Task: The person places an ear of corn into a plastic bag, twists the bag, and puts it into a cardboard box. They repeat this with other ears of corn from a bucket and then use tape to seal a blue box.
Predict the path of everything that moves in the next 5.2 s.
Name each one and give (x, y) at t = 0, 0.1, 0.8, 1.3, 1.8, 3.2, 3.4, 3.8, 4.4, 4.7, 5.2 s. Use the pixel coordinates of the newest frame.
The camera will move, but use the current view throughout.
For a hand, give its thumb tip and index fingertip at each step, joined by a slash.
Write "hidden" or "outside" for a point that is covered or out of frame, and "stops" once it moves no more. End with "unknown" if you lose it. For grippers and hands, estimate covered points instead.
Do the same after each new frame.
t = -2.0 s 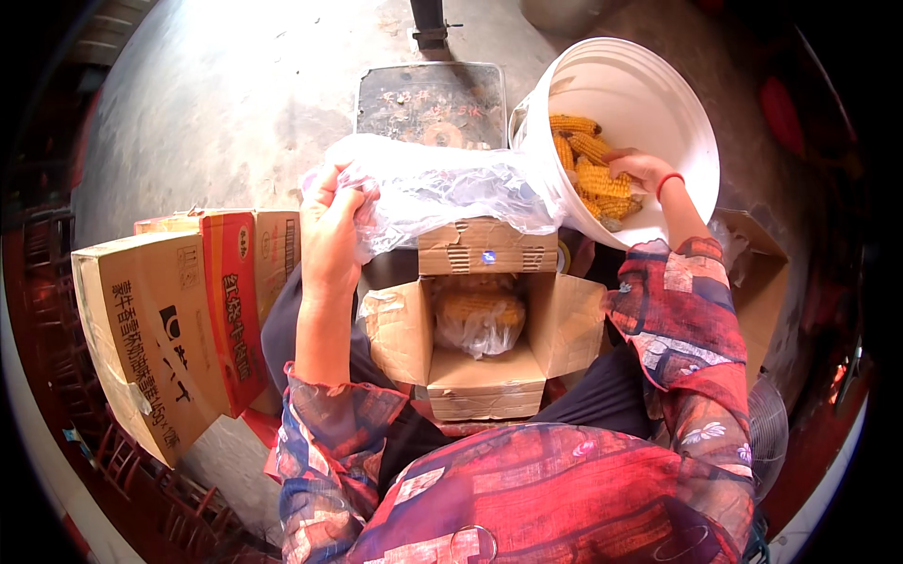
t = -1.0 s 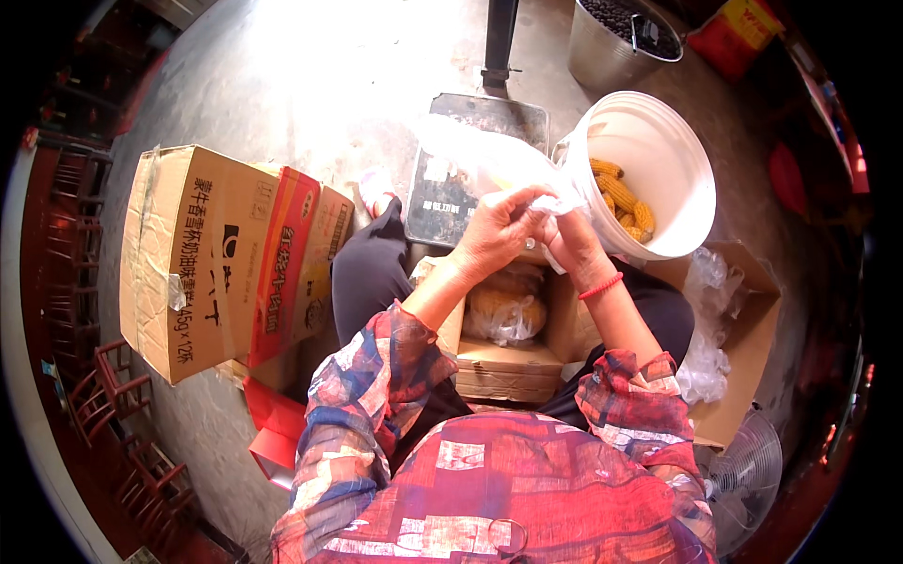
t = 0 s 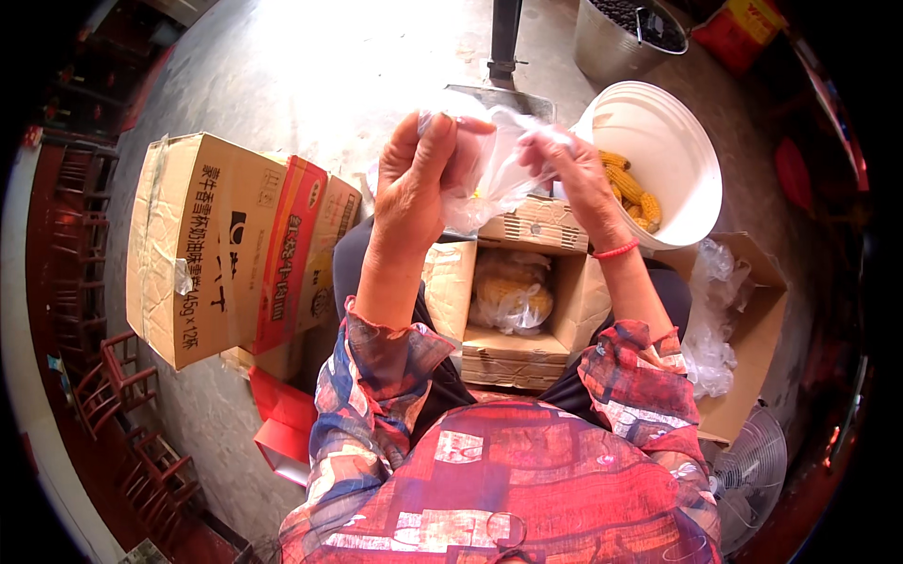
yellow ear of corn: (477, 196) (483, 192) (538, 135) (549, 331) (545, 416) hidden hidden hidden hidden hidden hidden
clear plastic bag: (491, 169) (496, 158) (514, 129) (525, 298) (526, 407) (541, 402) (541, 408) (551, 394) (550, 379) (550, 374) (522, 395)
left hand: (433, 115)/(469, 126) (419, 97)/(456, 95) (406, 104)/(406, 94) (382, 177)/(381, 197) (432, 372)/(446, 367) (547, 394)/(561, 375) (559, 404)/(565, 384) (559, 401)/(560, 390) (553, 380)/(548, 374) (545, 365)/(547, 353) (540, 402)/(544, 393)
right hand: (545, 138)/(530, 140) (578, 128)/(557, 136) (634, 121)/(624, 111) (686, 313)/(669, 271) (652, 422)/(654, 399) (577, 410)/(577, 415) (571, 410)/(571, 413) (571, 396)/(566, 390) (567, 390)/(568, 387) (572, 384)/(576, 381) (556, 401)/(548, 359)

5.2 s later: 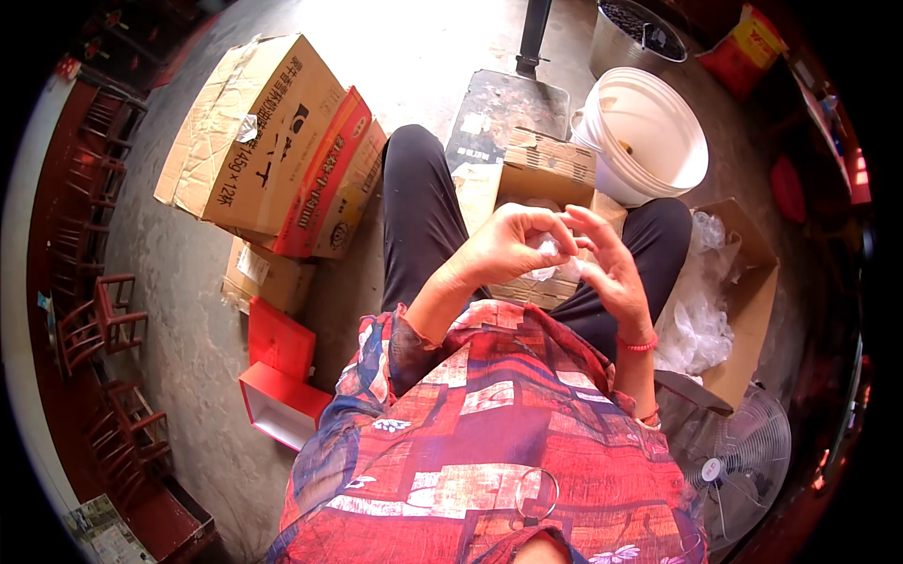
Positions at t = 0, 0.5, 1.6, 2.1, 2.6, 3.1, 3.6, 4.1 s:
yellow ear of corn: hidden hidden hidden hidden hidden (529, 164) (479, 109) (500, 128)
clear plastic bag: (550, 254) (562, 255) (564, 250) (559, 247) (560, 237) (511, 129) (474, 108) (498, 114)
left hand: (568, 257)/(571, 249) (559, 239)/(565, 232) (572, 252)/(573, 228) (571, 265)/(582, 192) (560, 256)/(576, 230) (526, 108)/(531, 114) (484, 81)/(482, 81) (501, 109)/(497, 112)
right hand: (581, 264)/(572, 217) (574, 238)/(557, 237) (586, 246)/(586, 225) (586, 239)/(585, 232) (586, 225)/(584, 216) (652, 204)/(653, 192) (668, 250)/(669, 240) (670, 252)/(670, 242)

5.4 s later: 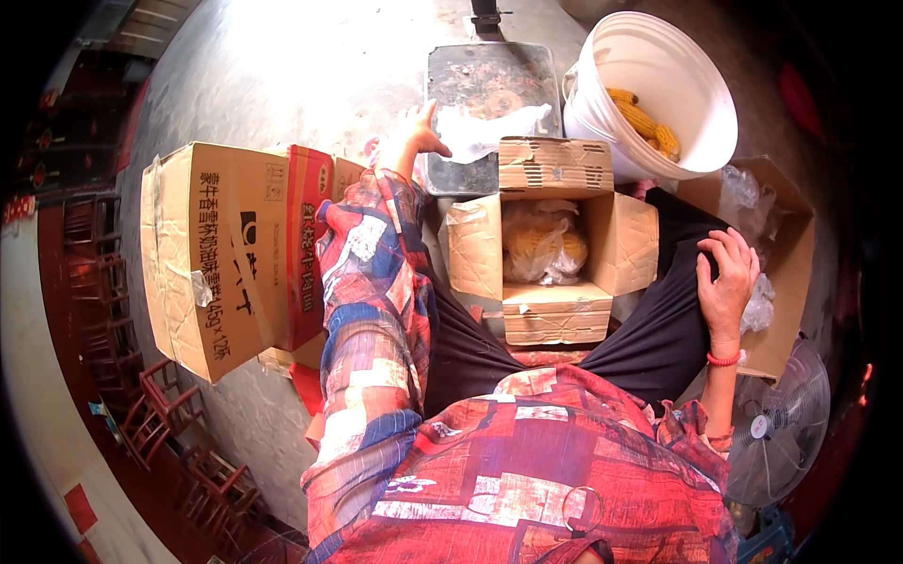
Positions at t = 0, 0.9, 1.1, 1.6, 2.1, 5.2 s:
yellow ear of corn: hidden (476, 135) (459, 122) (513, 162) hidden hidden
clear plastic bag: (483, 133) (473, 99) (442, 99) (510, 126) (593, 194) (548, 228)
left hand: (447, 156)/(432, 100) (479, 119)/(468, 121) (444, 86)/(449, 94) (521, 100)/(527, 110) (580, 221)/(573, 215) unknown

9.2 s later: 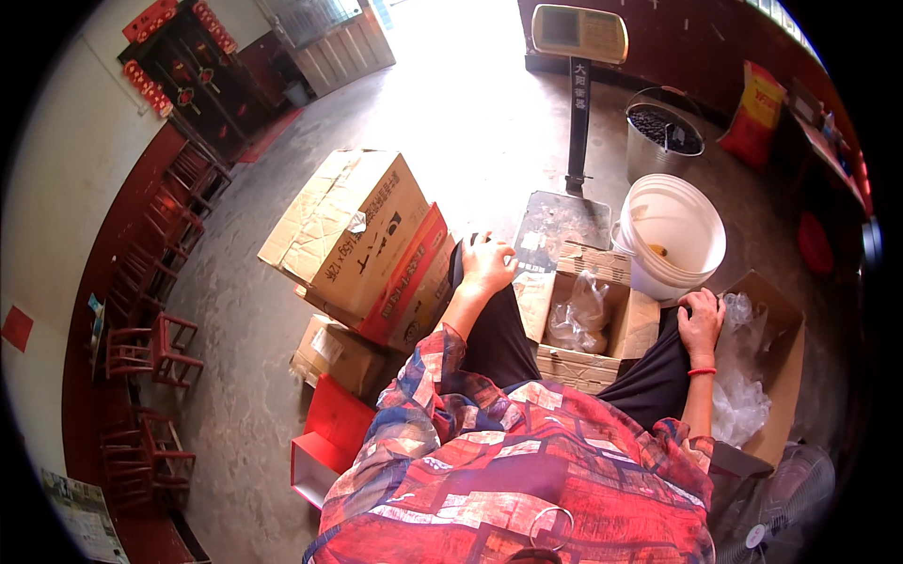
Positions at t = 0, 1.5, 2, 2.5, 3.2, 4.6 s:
left hand: (513, 263)/(511, 259) (518, 271)/(518, 266) (517, 270)/(517, 267) (521, 269)/(521, 264) (509, 264)/(508, 258) (487, 242)/(481, 243)

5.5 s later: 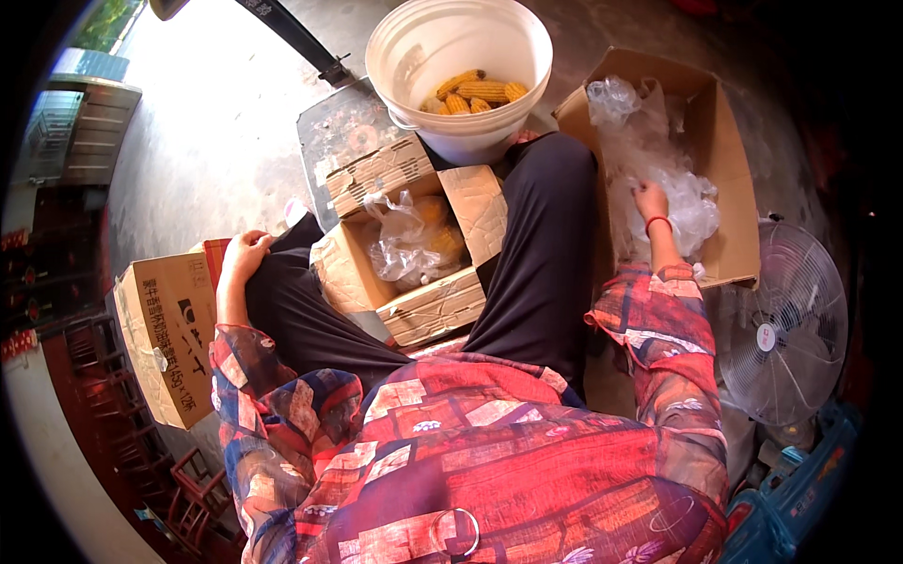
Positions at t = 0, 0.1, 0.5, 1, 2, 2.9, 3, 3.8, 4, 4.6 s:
clear plastic bag: (674, 204) (677, 204) (709, 190) (725, 201) (712, 120) (666, 89) (645, 71) (343, 152) (346, 150) (370, 159)
left hand: (267, 238)/(267, 240) (268, 236)/(268, 237) (270, 227)/(270, 228) (272, 225)/(273, 225) (270, 224)/(270, 224) (294, 201)/(278, 174) (338, 199)/(307, 156) (383, 203)/(387, 194) (381, 207)/(388, 202) (381, 214)/(339, 193)
right hand: (633, 189)/(639, 182) (654, 180)/(661, 178) (732, 168)/(731, 170) (761, 187)/(764, 177) (748, 117)/(760, 113) (707, 82)/(715, 63) (691, 61)/(694, 39) (401, 238)/(395, 174) (411, 239)/(393, 201) (424, 152)/(416, 160)

